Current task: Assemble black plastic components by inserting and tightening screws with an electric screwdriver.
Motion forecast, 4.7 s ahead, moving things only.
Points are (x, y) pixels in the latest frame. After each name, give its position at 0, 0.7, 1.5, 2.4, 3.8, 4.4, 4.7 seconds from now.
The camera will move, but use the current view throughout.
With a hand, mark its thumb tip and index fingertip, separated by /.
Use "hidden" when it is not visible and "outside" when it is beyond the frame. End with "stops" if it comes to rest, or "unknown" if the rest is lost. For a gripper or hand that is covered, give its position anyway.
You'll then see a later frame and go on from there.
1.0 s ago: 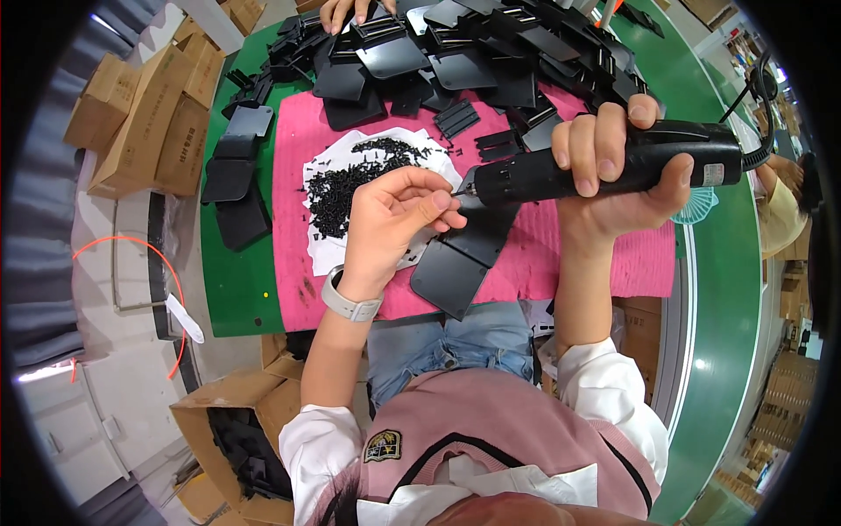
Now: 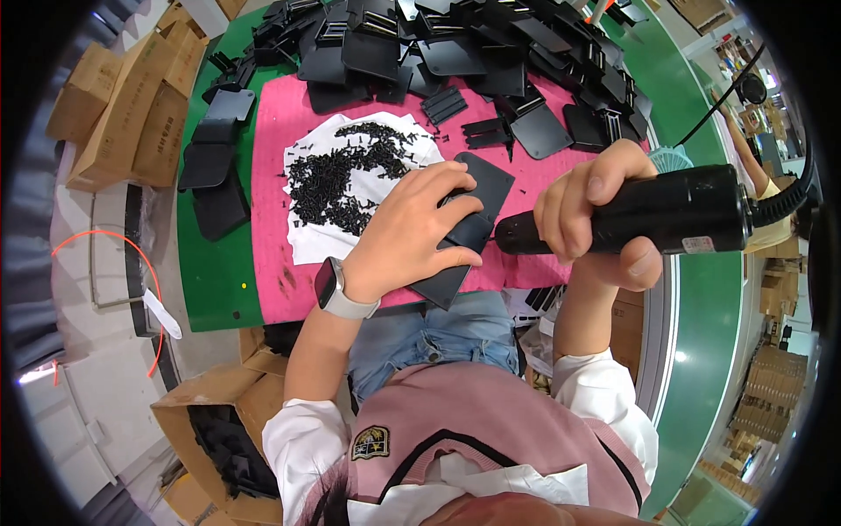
black electric screwdriver: (624, 216) (595, 227) (605, 166) (616, 159) stops
black plastic hinged stand: (463, 230) (464, 229) (365, 238) hidden hidden hidden hidden
black plastic hinged stand: hidden hidden hidden hidden (386, 137) (406, 160) (403, 156)
left hand: (475, 258)/(476, 203) (478, 259)/(473, 215) (387, 260)/(343, 215) (251, 223)/(249, 210) (342, 89)/(365, 87) (387, 98)/(405, 103) (384, 97)/(400, 103)
right hand: (648, 256)/(600, 174) (575, 287)/(563, 215) (595, 142)/(600, 118) (543, 49)/(542, 10) (460, 110)/(459, 105) (458, 169)/(446, 156) (444, 180)/(440, 157)

